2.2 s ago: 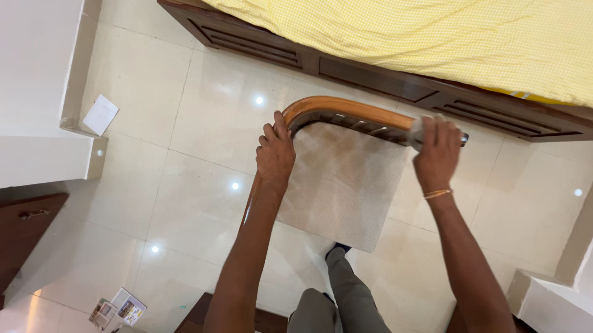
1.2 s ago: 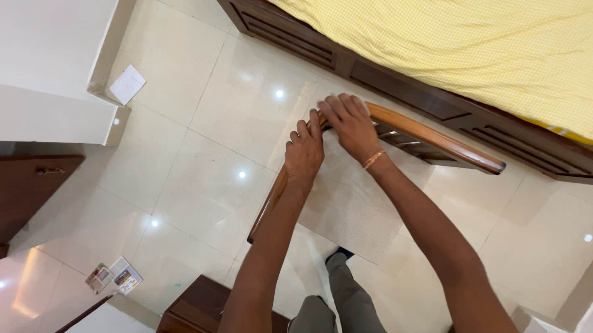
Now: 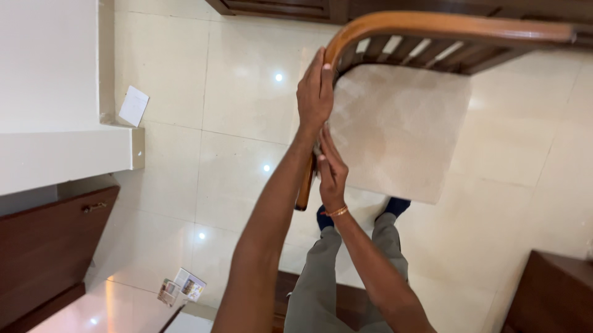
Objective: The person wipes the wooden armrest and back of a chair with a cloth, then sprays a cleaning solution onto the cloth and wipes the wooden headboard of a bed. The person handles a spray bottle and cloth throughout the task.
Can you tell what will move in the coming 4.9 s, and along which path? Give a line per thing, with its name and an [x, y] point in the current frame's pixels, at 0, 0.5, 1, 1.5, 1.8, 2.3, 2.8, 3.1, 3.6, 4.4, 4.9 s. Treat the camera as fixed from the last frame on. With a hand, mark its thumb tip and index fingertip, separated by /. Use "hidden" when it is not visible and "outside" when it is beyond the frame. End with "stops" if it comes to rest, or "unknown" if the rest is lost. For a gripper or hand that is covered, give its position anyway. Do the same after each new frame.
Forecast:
grey cleaning cloth: [320, 148] [311, 195] [321, 178] [318, 176] [320, 159] [322, 151] [324, 141] [335, 128] [330, 124] [340, 127] [342, 136]
left hand: [327, 64]/[321, 48] [325, 144]/[312, 112] [331, 158]/[312, 127] [324, 154]/[311, 125] [322, 153]/[315, 124] [319, 148]/[312, 122] [311, 154]/[302, 135] [314, 157]/[305, 141] [325, 153]/[318, 146] [338, 160]/[335, 157] [341, 154]/[333, 150]
right hand: [321, 154]/[321, 134] [311, 200]/[313, 184] [319, 190]/[324, 176] [317, 193]/[320, 176] [323, 169]/[323, 153] [316, 161]/[319, 145] [324, 132]/[323, 113] [340, 125]/[336, 115] [330, 124]/[328, 115] [337, 132]/[335, 130] [334, 147]/[334, 139]

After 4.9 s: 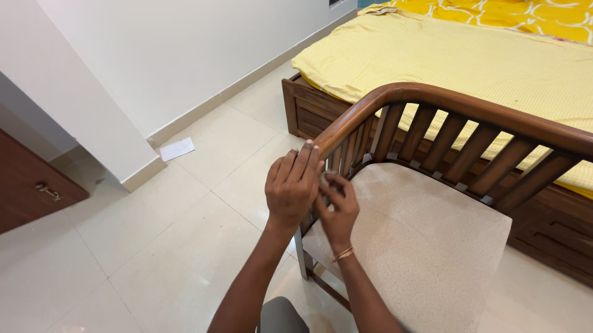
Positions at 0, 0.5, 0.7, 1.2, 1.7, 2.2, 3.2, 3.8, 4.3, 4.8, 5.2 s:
grey cleaning cloth: [329, 181] [329, 189] [333, 160] [345, 153] [337, 187] [342, 164] [359, 138] [357, 150] [376, 123] [365, 152] [373, 114]
left hand: [320, 160]/[314, 146] [317, 157]/[312, 148] [318, 158]/[315, 149] [319, 155]/[315, 147] [318, 154]/[315, 147] [316, 151]/[316, 145] [314, 150]/[313, 143] [313, 151]/[312, 145] [313, 150]/[312, 144] [345, 140]/[321, 127] [362, 112]/[338, 113]
right hand: [316, 190]/[320, 180] [323, 192]/[324, 183] [328, 170]/[331, 161] [344, 151]/[344, 145] [336, 185]/[336, 183] [338, 171]/[340, 168] [356, 148]/[356, 144] [357, 152]/[356, 149] [367, 135]/[363, 125] [367, 153]/[363, 148] [371, 120]/[370, 111]

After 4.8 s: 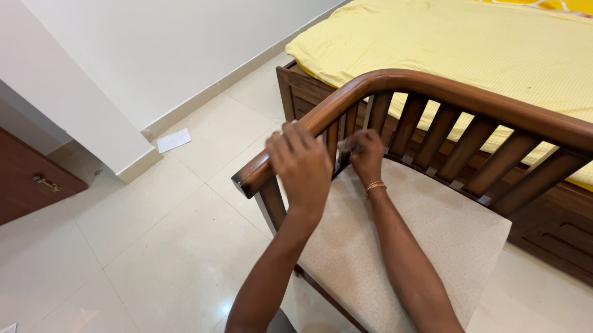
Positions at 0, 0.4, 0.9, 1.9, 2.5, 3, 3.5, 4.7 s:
grey cleaning cloth: [353, 146] [352, 108] [447, 67] [374, 126] [378, 123] [389, 91] [365, 148] [443, 108]
left hand: [320, 137]/[293, 123] [335, 107]/[311, 108] [331, 107]/[310, 107] [329, 108]/[310, 105] [329, 109]/[308, 107] [330, 110]/[310, 106] [329, 109]/[309, 104] [332, 114]/[311, 108]
right hand: [356, 147]/[350, 142] [350, 114]/[348, 104] [444, 72]/[438, 67] [370, 135]/[366, 126] [375, 124]/[375, 123] [391, 95]/[386, 92] [368, 153]/[362, 149] [443, 112]/[440, 105]

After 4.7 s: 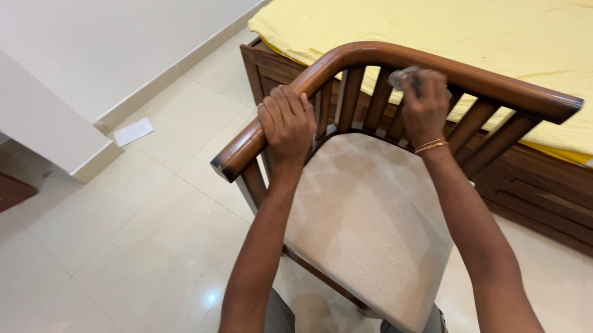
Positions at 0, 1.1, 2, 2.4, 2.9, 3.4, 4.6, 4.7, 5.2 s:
grey cleaning cloth: [408, 80] [506, 79] [539, 109] [467, 152] [449, 139] [467, 78] [481, 90] [523, 70] hidden
left hand: [300, 92]/[277, 87] [414, 75]/[429, 34] [409, 82]/[422, 42] [408, 78]/[422, 37] [410, 80]/[422, 39] [405, 83]/[417, 43] [367, 31]/[395, 37] [336, 29]/[383, 35] unknown
right hand: [408, 84]/[404, 78] [493, 87]/[485, 76] [509, 122]/[502, 114] [466, 170]/[453, 159] [446, 156]/[434, 143] [449, 100]/[440, 88] [507, 89]/[490, 78] [564, 71]/[534, 59] unknown

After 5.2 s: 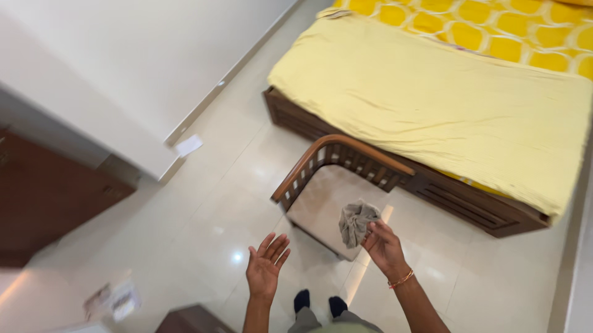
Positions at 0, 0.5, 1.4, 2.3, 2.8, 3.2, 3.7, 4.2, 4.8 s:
grey cleaning cloth: [358, 223] [305, 250] outside outside outside outside outside outside outside
left hand: [249, 248]/[274, 234] outside/[228, 312] outside outside outside outside outside outside outside
right hand: [374, 224]/[368, 219] [323, 241]/[314, 239] outside outside outside outside outside outside outside

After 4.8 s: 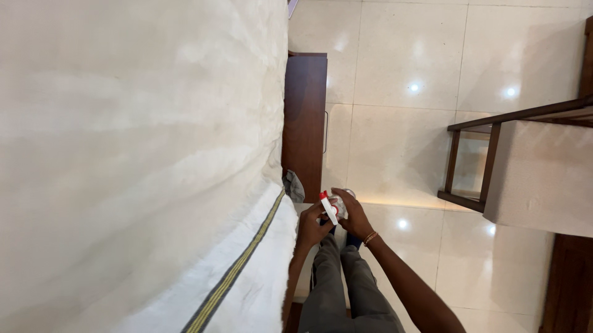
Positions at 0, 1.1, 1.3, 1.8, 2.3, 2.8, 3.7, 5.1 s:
grey cleaning cloth: [294, 186] [326, 215] [350, 251] [453, 312] outside outside outside hidden
clear spray bottle with red and white trigger: [335, 207] [379, 248] [440, 331] hidden hidden hidden hidden hidden
left hand: [336, 217]/[333, 199] [327, 221]/[327, 215] [338, 252]/[341, 248] [457, 329]/[449, 292] outside outside outside unknown
right hand: [335, 216]/[335, 189] [364, 251]/[380, 230] [400, 301]/[430, 278] outside outside outside unknown

